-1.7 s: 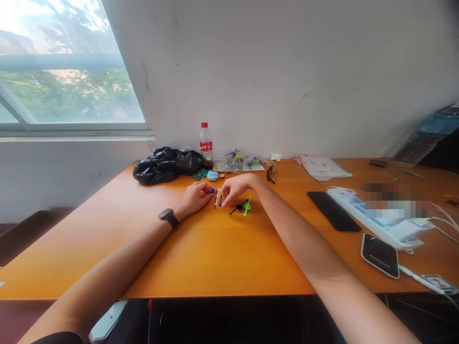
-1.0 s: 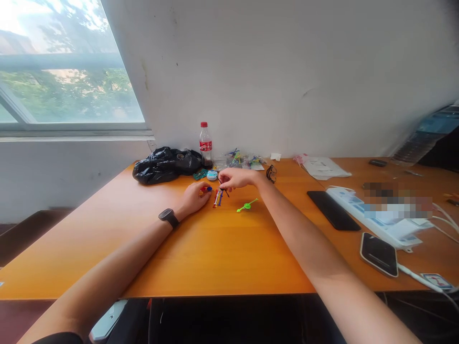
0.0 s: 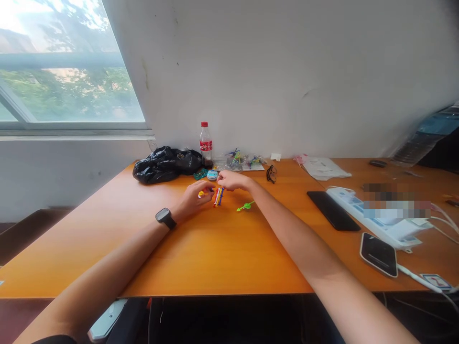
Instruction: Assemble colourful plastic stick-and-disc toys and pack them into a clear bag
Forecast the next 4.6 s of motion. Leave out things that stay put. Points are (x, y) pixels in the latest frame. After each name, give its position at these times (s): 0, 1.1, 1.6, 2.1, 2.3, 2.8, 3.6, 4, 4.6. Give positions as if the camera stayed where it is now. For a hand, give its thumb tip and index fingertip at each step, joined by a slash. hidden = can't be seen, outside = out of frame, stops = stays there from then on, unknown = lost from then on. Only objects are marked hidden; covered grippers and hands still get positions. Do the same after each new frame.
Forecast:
green plastic stick: (247, 206) (241, 202) (210, 183) (233, 192) (233, 197) (221, 198) (217, 201) (216, 200) (215, 195)
green plastic disc: (247, 206) (241, 202) (210, 184) (212, 202) (210, 202) stops
left hand: (213, 194)/(214, 192) (201, 181)/(202, 182) (212, 189)/(211, 186) (215, 204)/(214, 203) (211, 205)/(210, 203) (207, 198)/(205, 195) (205, 188)/(205, 186) (211, 196)/(211, 183) (215, 201)/(218, 186)
right hand: (219, 188)/(222, 187) (233, 208)/(237, 199) (211, 186)/(211, 183) (226, 191)/(226, 188) (224, 195)/(226, 191) (216, 196)/(216, 187) (210, 199)/(210, 189) (212, 197)/(211, 189) (222, 186)/(222, 182)

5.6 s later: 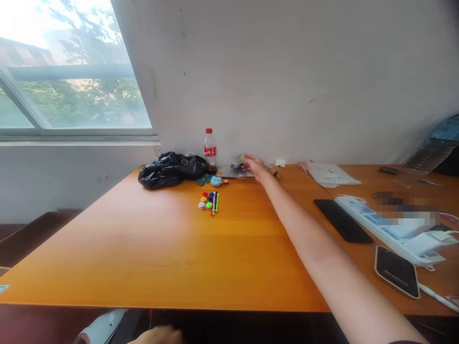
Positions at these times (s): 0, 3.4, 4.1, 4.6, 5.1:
clear plastic bag: (240, 163) (239, 216) (237, 216) (238, 217) (246, 218)
green plastic stick: hidden (238, 218) (237, 218) (237, 218) (251, 220)
right hand: (244, 160)/(243, 156) (257, 206)/(252, 210) (256, 207)/(251, 212) (256, 208)/(254, 213) (262, 209)/(263, 197)

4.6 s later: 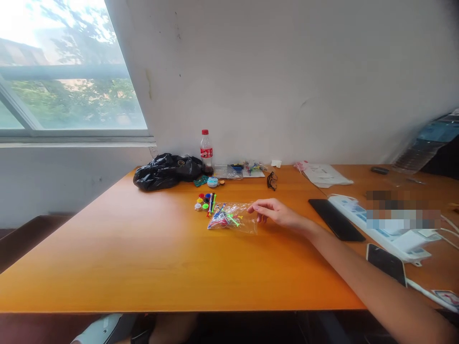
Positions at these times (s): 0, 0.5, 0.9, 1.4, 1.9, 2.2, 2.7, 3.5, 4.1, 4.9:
clear plastic bag: (233, 218) (241, 219) (255, 222) (249, 227) (244, 197) (251, 170) (235, 170) hidden hidden hidden
red plastic stick: hidden hidden hidden hidden hidden (243, 212) (229, 203) (229, 192) (226, 186) (230, 201)
red plastic disc: hidden hidden hidden hidden hidden (243, 212) (229, 203) (228, 193) (226, 183) hidden
green plastic stick: (232, 220) (246, 221) (245, 228) (252, 230) (249, 217) (239, 222) (239, 222) (251, 219) (254, 222) (254, 222)
green plastic disc: hidden hidden hidden hidden hidden (242, 222) (242, 222) (255, 219) stops
black plastic stick: hidden hidden hidden hidden (244, 201) (253, 225) (250, 225) (262, 221) (264, 224) (264, 224)
black plastic disc: hidden hidden hidden hidden (244, 202) (253, 220) (252, 223) (262, 221) (264, 225) (264, 225)
blue stick-and-disc toy: hidden hidden hidden hidden hidden (253, 207) (254, 213) (259, 211) (263, 210) (263, 210)
yellow stick-and-disc toy: hidden hidden hidden hidden hidden hidden (257, 228) (263, 225) (269, 223) (269, 223)
right hand: (251, 209)/(249, 214) (257, 210)/(258, 198) (262, 204)/(255, 201) (251, 218)/(249, 218) (254, 210)/(250, 205) (251, 212)/(248, 198) (246, 216)/(244, 203) (246, 221)/(244, 213) (224, 184)/(228, 183) (238, 212)/(246, 207)

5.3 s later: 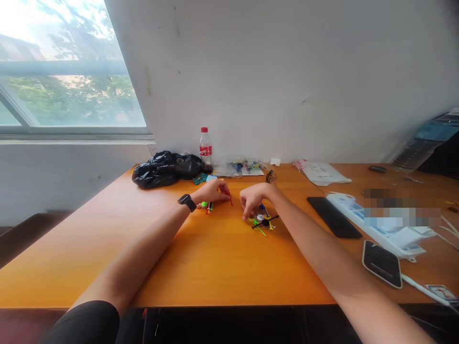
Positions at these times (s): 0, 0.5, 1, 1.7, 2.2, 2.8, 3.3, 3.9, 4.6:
green plastic stick: (256, 225) (251, 215) (231, 180) (231, 177) (232, 180) (234, 189) (235, 197) stops
green plastic disc: (255, 223) (251, 215) (231, 180) (230, 179) (230, 179) (223, 200) (221, 198) stops
white plastic stick: (256, 213) (256, 213) (256, 213) (256, 213) (256, 213) (256, 213) (256, 213) (250, 208) (232, 164)
white plastic disc: (260, 217) (260, 217) (260, 217) (260, 217) (260, 217) (260, 217) (260, 217) (254, 210) (231, 168)
left hand: (231, 199)/(227, 195) (228, 199)/(225, 195) (232, 181)/(233, 179) (233, 183)/(230, 179) (229, 188)/(229, 185) (224, 205)/(227, 200) (221, 203)/(223, 198) (220, 202)/(221, 198) (233, 175)/(228, 169)
right hand: (246, 225)/(252, 216) (242, 211)/(246, 211) (232, 172)/(236, 174) (229, 180)/(231, 178) (224, 184)/(233, 185) (232, 197)/(230, 193) (244, 209)/(249, 200) (255, 215)/(252, 209) (231, 172)/(235, 164)

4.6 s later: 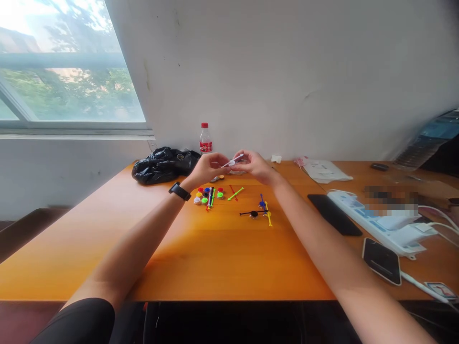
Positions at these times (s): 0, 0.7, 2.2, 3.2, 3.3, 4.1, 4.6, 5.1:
white plastic stick: (233, 161) (230, 163) (242, 190) (242, 200) (241, 200) (239, 201) stops
white plastic disc: (232, 163) (229, 165) (223, 198) (219, 202) stops
left hand: (234, 171)/(229, 165) (234, 169)/(227, 164) (228, 202)/(228, 197) (220, 207)/(221, 202) (220, 205)/(222, 200) stops
right hand: (232, 168)/(236, 161) (229, 165)/(230, 164) (234, 189)/(233, 181) (243, 202)/(241, 196) (242, 201)/(240, 196) (235, 198)/(232, 195) (253, 215)/(252, 207) (248, 211)/(249, 206)

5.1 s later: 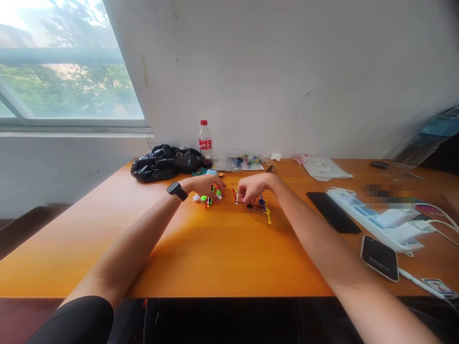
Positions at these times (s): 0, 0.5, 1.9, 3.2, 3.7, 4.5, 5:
black plastic stick: (250, 204) (242, 193) (235, 173) (239, 194) stops
black plastic disc: (250, 204) (242, 193) (234, 173) (224, 187) stops
blue stick-and-disc toy: (262, 202) (262, 202) (262, 202) (262, 202) (262, 204) (240, 178) (233, 167)
left hand: (217, 201)/(224, 197) (218, 202)/(222, 199) (238, 179)/(233, 176) (229, 191)/(229, 186) (227, 190)/(229, 184) (232, 185)/(231, 181) (234, 170)/(233, 167)
right hand: (247, 208)/(248, 204) (239, 192)/(243, 186) (228, 173)/(236, 176) (247, 198)/(252, 190) (260, 207)/(259, 199) (240, 181)/(238, 179) (231, 169)/(233, 161)

